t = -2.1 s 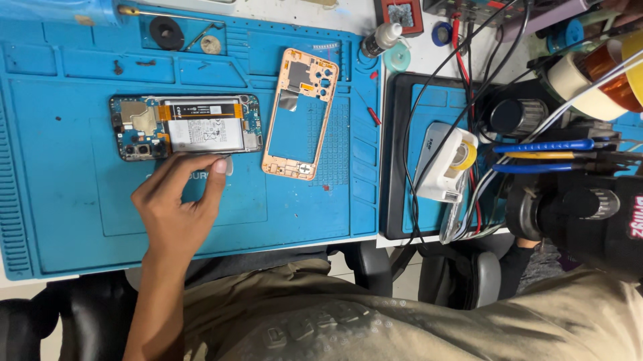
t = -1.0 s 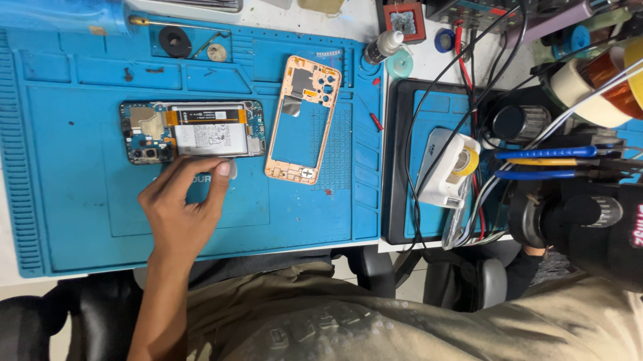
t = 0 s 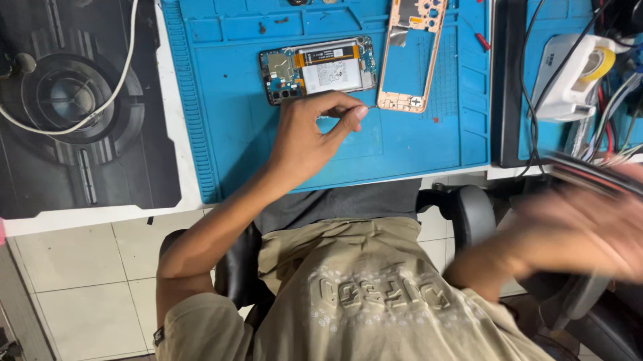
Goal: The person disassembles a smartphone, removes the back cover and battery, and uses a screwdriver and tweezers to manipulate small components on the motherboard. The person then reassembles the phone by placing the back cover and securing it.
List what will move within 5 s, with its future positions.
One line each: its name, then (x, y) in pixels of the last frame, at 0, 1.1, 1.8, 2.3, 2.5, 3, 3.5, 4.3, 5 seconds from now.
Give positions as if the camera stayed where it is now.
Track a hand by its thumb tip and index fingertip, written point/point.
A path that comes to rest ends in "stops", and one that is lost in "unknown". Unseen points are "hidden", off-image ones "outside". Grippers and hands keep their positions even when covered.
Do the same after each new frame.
black glue tube: hidden (375, 107) (362, 120) (408, 103) (396, 97) (382, 94) (378, 112) (384, 133) (356, 138)
small black tube cap: hidden hidden hidden hidden hidden (420, 85) (412, 101) (419, 134) hidden
left hand: (363, 112)/(361, 110) (339, 115)/(330, 101) (328, 129)/(327, 122) (325, 129)/(328, 118) (353, 125)/(347, 100) (368, 111)/(362, 84) (365, 123)/(369, 118) (377, 142)/(367, 116) (355, 141)/(361, 151)

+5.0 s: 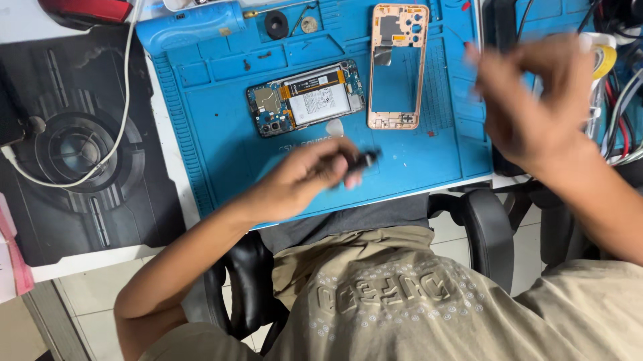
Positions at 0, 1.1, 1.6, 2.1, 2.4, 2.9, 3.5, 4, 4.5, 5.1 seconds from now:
black glue tube: (349, 163) (221, 15) (242, 50) (263, 87) (276, 109) (291, 91) (371, 168) (399, 189) (397, 185) (310, 106)
silver screwdriver with red end: hidden hidden hidden hidden (344, 109) (411, 156) hidden hidden hidden (443, 112)
red-handled needle tool: (468, 47) hidden (435, 59) hidden hidden hidden hidden hidden hidden hidden
left hand: (346, 168)/(356, 174) (255, 50)/(272, 39) unknown
right hand: (463, 98)/(450, 80) (482, 32)/(491, 24) (454, 31)/(440, 41) (316, 94)/(342, 61) (336, 113)/(351, 113) (435, 157)/(428, 147) (362, 174)/(370, 150) (350, 182)/(352, 163) (352, 186)/(348, 171) (442, 123)/(443, 117)

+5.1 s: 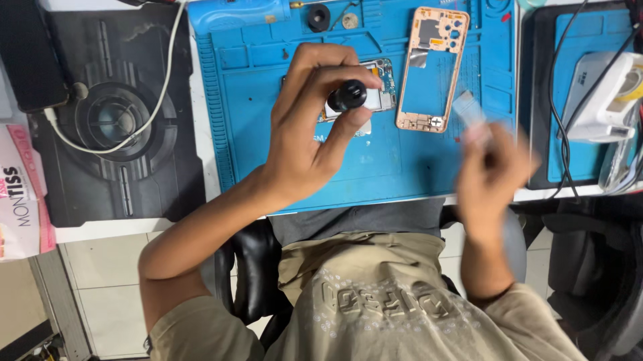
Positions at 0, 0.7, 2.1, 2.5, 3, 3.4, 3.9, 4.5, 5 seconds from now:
black glue tube: (348, 95) (361, 95) (337, 137) (339, 137) (339, 135) (339, 136) (340, 135) (328, 139) (320, 138)
silver screwdriver with red end: (472, 118) (508, 56) (511, 61) stops
red-handled needle tool: hidden hidden hidden (409, 126) (396, 112) (394, 115) (390, 114) (415, 89) (458, 98)
left hand: (371, 120)/(372, 92) (381, 115)/(377, 75) (353, 158)/(344, 127) (355, 157)/(342, 125) (355, 157)/(340, 125) (355, 158)/(341, 125) (355, 158)/(341, 125) (348, 148)/(336, 117) (374, 187)/(373, 162)
right hand: (467, 131)/(468, 126) (503, 86)/(516, 80) (446, 154)/(416, 127) (395, 130)/(404, 121) (385, 114)/(387, 105) (383, 113)/(386, 104) (379, 110)/(382, 103) (428, 83)/(418, 82) (474, 94)/(460, 95)

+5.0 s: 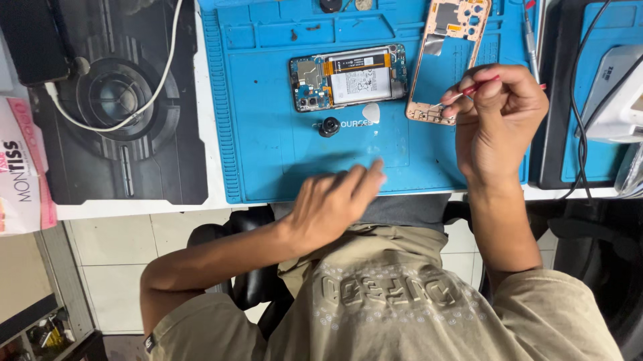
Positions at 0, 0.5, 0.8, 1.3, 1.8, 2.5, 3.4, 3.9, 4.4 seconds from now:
red-handled needle tool: (472, 89) (468, 94) (462, 97) (463, 94) (436, 96) (431, 97) (477, 97) (487, 85) (487, 88)
small thin flex strip: hidden hidden hidden hidden hidden (357, 132) (457, 111) (438, 95) (432, 96)
left hand: (378, 179)/(379, 152) (342, 156)/(350, 125) (342, 151)/(346, 136) (363, 139)/(350, 142) (364, 137)/(350, 122) (338, 150)/(340, 135) (430, 130)/(435, 105) (426, 105)/(411, 59) (424, 110)/(423, 106)
right hand: (490, 85)/(475, 87) (486, 93)/(473, 91) (479, 94)/(466, 94) (483, 93)/(474, 90) (443, 98)/(435, 88) (439, 100)/(431, 89) (480, 108)/(484, 96) (457, 90)/(491, 76) (465, 88)/(495, 76)

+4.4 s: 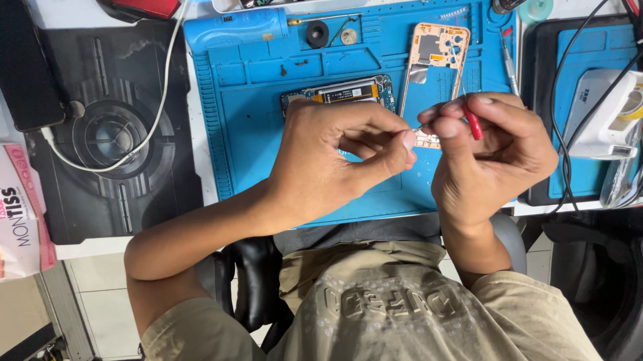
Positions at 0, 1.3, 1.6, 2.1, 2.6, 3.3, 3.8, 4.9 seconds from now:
red-handled needle tool: (471, 119) (439, 162) (438, 162) (438, 161) (441, 160) (440, 161) (444, 161) (439, 163)
left hand: (412, 144)/(411, 140) (404, 137)/(385, 150) stops
right hand: (450, 119)/(478, 107) (431, 166)/(448, 156) (429, 164)/(446, 156) (429, 165)/(447, 157) (431, 164)/(449, 154) (430, 166)/(447, 155) (434, 165)/(452, 154) (430, 166)/(448, 158)

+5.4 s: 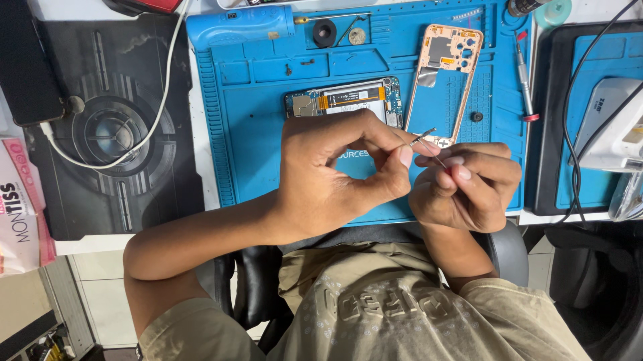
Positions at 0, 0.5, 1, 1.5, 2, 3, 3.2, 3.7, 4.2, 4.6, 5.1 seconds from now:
red-handled needle tool: (448, 170) (452, 169) (453, 167) (451, 167) (485, 160) (362, 149) (361, 149) (355, 149) (395, 124) (492, 144) (469, 171)
small thin flex strip: (422, 135) (422, 136) (422, 137) (423, 137) (422, 127) (400, 37) (400, 37) (398, 32) (398, 38) (412, 98) (415, 135)
left hand: (411, 152)/(395, 159) (411, 152)/(390, 164) (411, 153)/(392, 163) (411, 154)/(393, 168) (405, 136)/(392, 157) (384, 47)/(376, 52) (385, 47)/(377, 54) (382, 44)/(376, 51) (384, 50)/(375, 57) (398, 115)/(375, 125) (400, 148)/(376, 160)
right hand: (439, 174)/(457, 165) (442, 173)/(461, 163) (442, 173)/(460, 163) (443, 172)/(461, 163) (482, 171)/(498, 157) (355, 144)/(354, 120) (355, 142)/(353, 119) (350, 144)/(346, 121) (388, 127)/(388, 97) (486, 147)/(510, 127) (471, 174)/(498, 176)

